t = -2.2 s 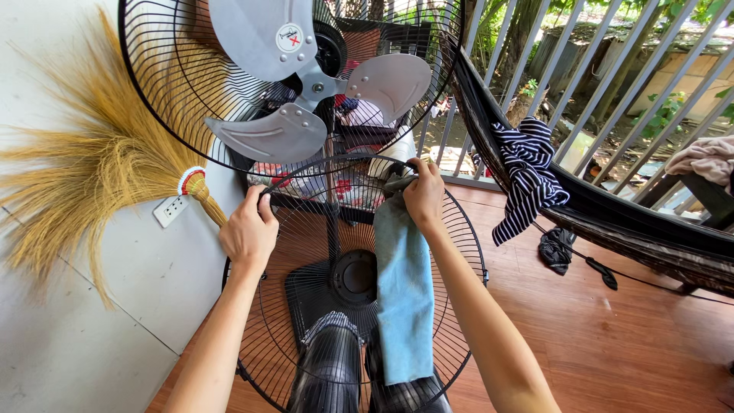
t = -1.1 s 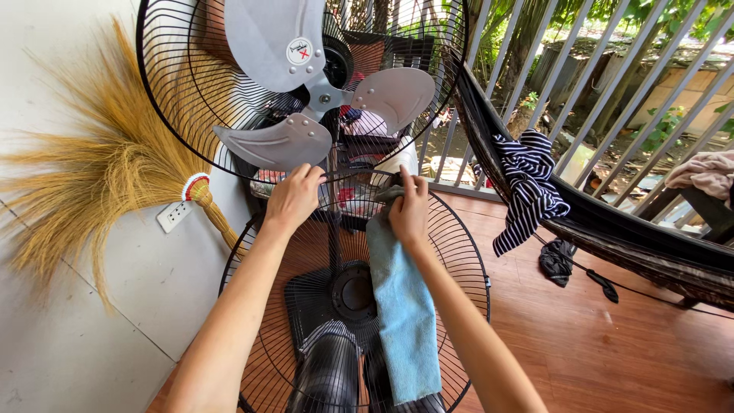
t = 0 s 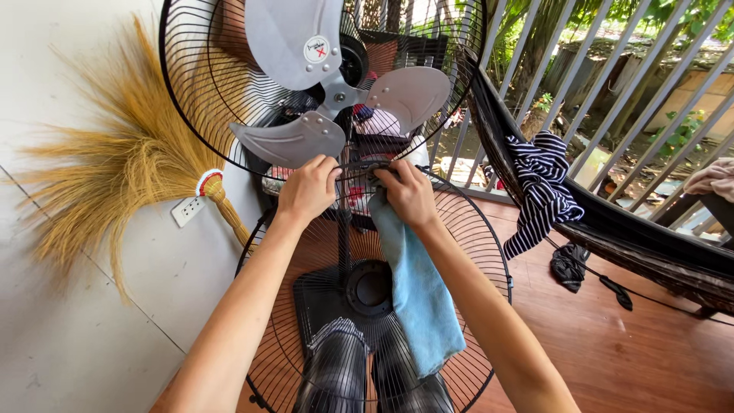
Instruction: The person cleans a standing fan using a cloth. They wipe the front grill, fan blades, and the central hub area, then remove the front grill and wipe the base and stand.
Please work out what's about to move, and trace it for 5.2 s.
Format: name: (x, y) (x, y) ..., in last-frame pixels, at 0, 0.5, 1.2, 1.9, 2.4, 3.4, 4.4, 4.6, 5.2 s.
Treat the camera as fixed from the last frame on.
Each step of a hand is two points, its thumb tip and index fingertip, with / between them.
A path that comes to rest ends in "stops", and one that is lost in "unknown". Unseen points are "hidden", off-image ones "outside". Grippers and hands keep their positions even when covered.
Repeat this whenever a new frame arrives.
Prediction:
round black wire front fan grill: (372, 288) (370, 292) (369, 289) (363, 292) (365, 294) (375, 286) (364, 289) (360, 291) (358, 294)
left hand: (336, 170)/(331, 173) (338, 173)/(334, 174) (337, 172)/(333, 173) (329, 173)/(325, 176) (330, 176)/(326, 177) (317, 180)/(316, 180) (294, 190)/(291, 190) (294, 191)/(291, 191) (290, 194)/(286, 194)
right hand: (392, 183)/(380, 169) (385, 181)/(372, 172) (378, 206)/(395, 187) (376, 213)/(372, 188) (362, 220)/(357, 203) (395, 215)/(393, 199) (395, 225)/(387, 209) (379, 235)/(371, 213) (370, 242)/(357, 219)

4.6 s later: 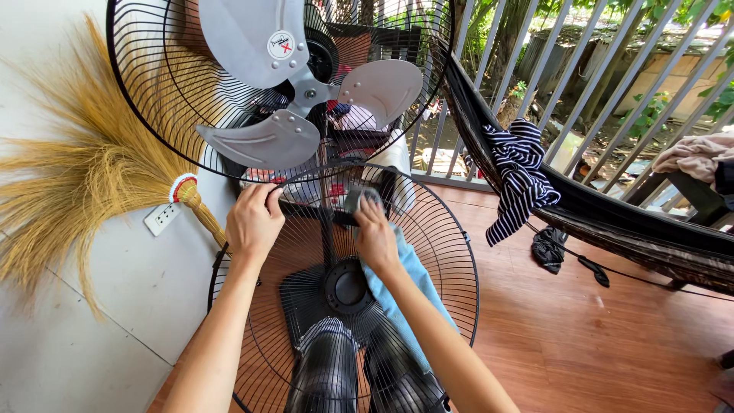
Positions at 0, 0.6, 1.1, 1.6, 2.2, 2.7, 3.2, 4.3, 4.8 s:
round black wire front fan grill: (349, 287) (346, 290) (348, 283) (348, 283) (351, 280) (354, 289) (353, 300) stops
light blue cleaning cloth: (401, 279) (405, 282) (405, 283) (415, 260) (409, 245) (411, 248) (411, 272) stops
left hand: (276, 189)/(273, 190) (271, 192)/(268, 192) (270, 195)/(266, 195) (258, 196)/(254, 197) (322, 162)/(313, 152) (311, 173)/(300, 174) (316, 178)/(305, 180) (310, 185)/(300, 186) (299, 187)/(290, 192)
right hand: (366, 230)/(357, 208) (357, 237)/(343, 215) (386, 229)/(384, 207) (412, 189)/(411, 168) (402, 178)/(394, 145) (362, 203)/(362, 186) (362, 230)/(356, 206) (377, 223)/(378, 205) (372, 228)/(369, 200)

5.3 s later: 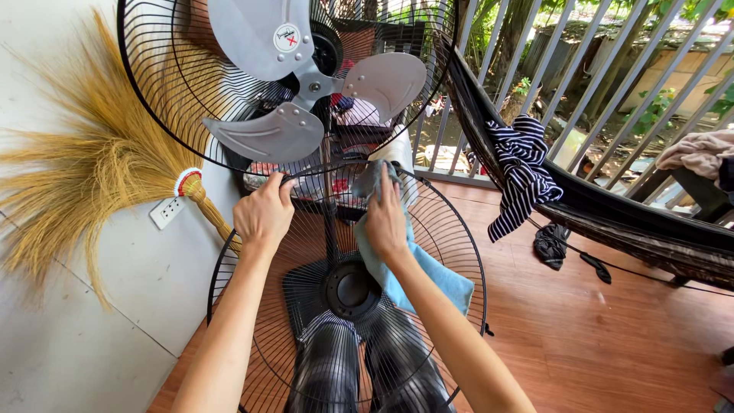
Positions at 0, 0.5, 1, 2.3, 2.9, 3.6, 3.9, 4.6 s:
light blue cleaning cloth: (407, 257) (410, 269) (404, 268) (380, 248) (380, 250) (376, 251) (377, 254) (379, 259)
left hand: (291, 183)/(280, 189) (281, 188)/(270, 193) (270, 192)/(261, 197) (321, 172)/(318, 164) (320, 169)/(316, 165) (318, 173)/(315, 168) (318, 174)/(315, 168) (319, 170)/(308, 169)
right hand: (377, 204)/(379, 199) (373, 216)/(374, 189) (382, 211)/(381, 171) (364, 195)/(358, 174) (365, 193)/(360, 172) (364, 195)/(357, 173) (364, 196)/(359, 175) (368, 203)/(364, 185)

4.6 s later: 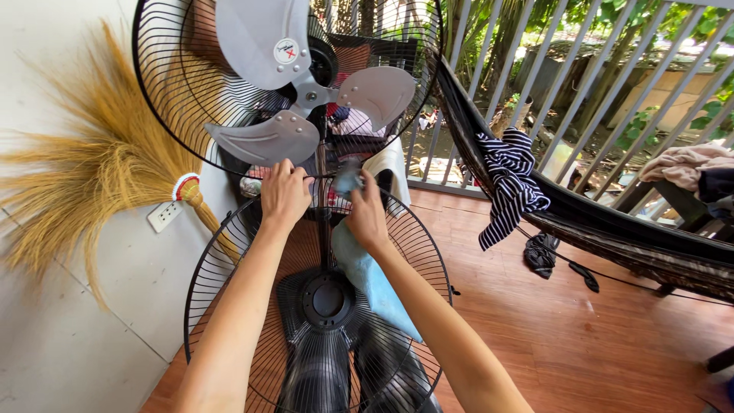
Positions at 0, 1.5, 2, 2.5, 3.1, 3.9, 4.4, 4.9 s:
round black wire front fan grill: (326, 299) (339, 304) (335, 296) (337, 296) (332, 295) (339, 297) stops
light blue cleaning cloth: (367, 266) (389, 280) (382, 265) (380, 266) (377, 271) (383, 275) (389, 278) (381, 278)
left hand: (310, 179)/(300, 178) (311, 180)/(300, 181) (307, 176)/(294, 178) (300, 179)/(288, 181) (290, 180)/(279, 183) (294, 184)/(284, 186) (304, 182)/(293, 184) (303, 180)/(293, 179)
right hand: (358, 212)/(354, 194) (339, 228)/(337, 216) (352, 217)/(342, 191) (360, 207)/(352, 186) (358, 218)/(353, 197) (342, 231)/(329, 208) (340, 220)/(333, 197) (328, 225)/(316, 201)

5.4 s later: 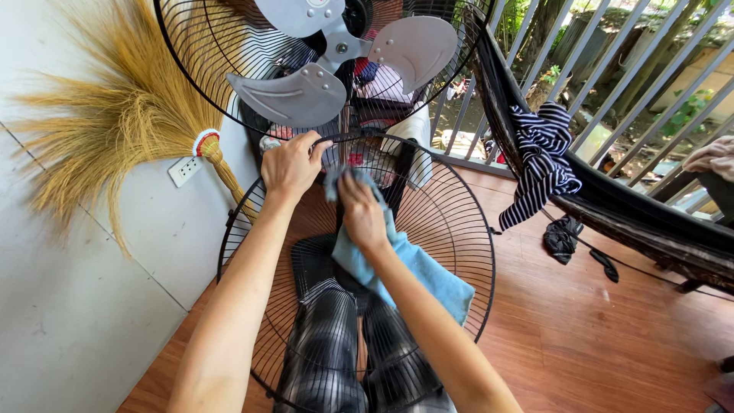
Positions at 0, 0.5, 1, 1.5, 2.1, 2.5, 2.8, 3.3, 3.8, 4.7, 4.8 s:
round black wire front fan grill: (359, 267) (360, 266) (362, 264) (351, 269) (358, 264) (351, 265) (341, 276) (346, 273) stops
light blue cleaning cloth: (396, 255) (389, 258) (384, 260) (387, 249) (394, 241) (385, 233) (377, 248) (372, 239) (380, 262) stops
left hand: (328, 143)/(316, 143) (333, 144)/(320, 141) (334, 144)/(321, 144) (317, 147)/(306, 148) (315, 157)/(300, 130) (341, 145)/(346, 132) (338, 149)/(339, 143) (356, 138)/(340, 140) (346, 137)/(331, 141) (347, 137)/(334, 140) (339, 136)/(325, 139)
right hand: (353, 205)/(342, 179) (318, 217)/(305, 191) (304, 225)/(290, 204) (399, 185)/(384, 154) (391, 158)/(385, 130) (384, 166)/(376, 131) (388, 177)/(382, 151) (371, 179)/(373, 147) (365, 202)/(360, 172) (353, 197)/(345, 173) (349, 207)/(339, 188)

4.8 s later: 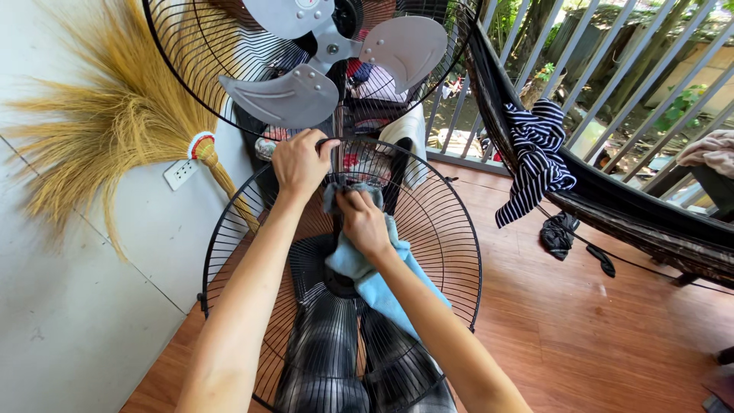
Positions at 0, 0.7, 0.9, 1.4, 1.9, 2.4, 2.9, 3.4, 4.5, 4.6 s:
light blue cleaning cloth: (376, 262) (381, 264) (375, 257) (374, 256) (378, 268) (381, 272) (385, 269) (389, 275) (396, 236) (396, 239)
left hand: (337, 140)/(323, 143) (338, 144)/(324, 147) (338, 144)/(324, 148) (334, 147)/(322, 152) (334, 148)/(322, 152) (330, 145)/(318, 150) (334, 150)/(320, 156) (319, 147)/(307, 152) (343, 137)/(339, 141) (344, 140)/(338, 143)
right hand: (347, 211)/(337, 192) (378, 200)/(375, 180) (377, 190)/(374, 169) (367, 192)/(361, 168) (359, 210)/(351, 185) (358, 222)/(348, 199) (392, 214)/(387, 183) (409, 217)/(402, 181) (423, 173)/(426, 144) (414, 167)/(413, 139)

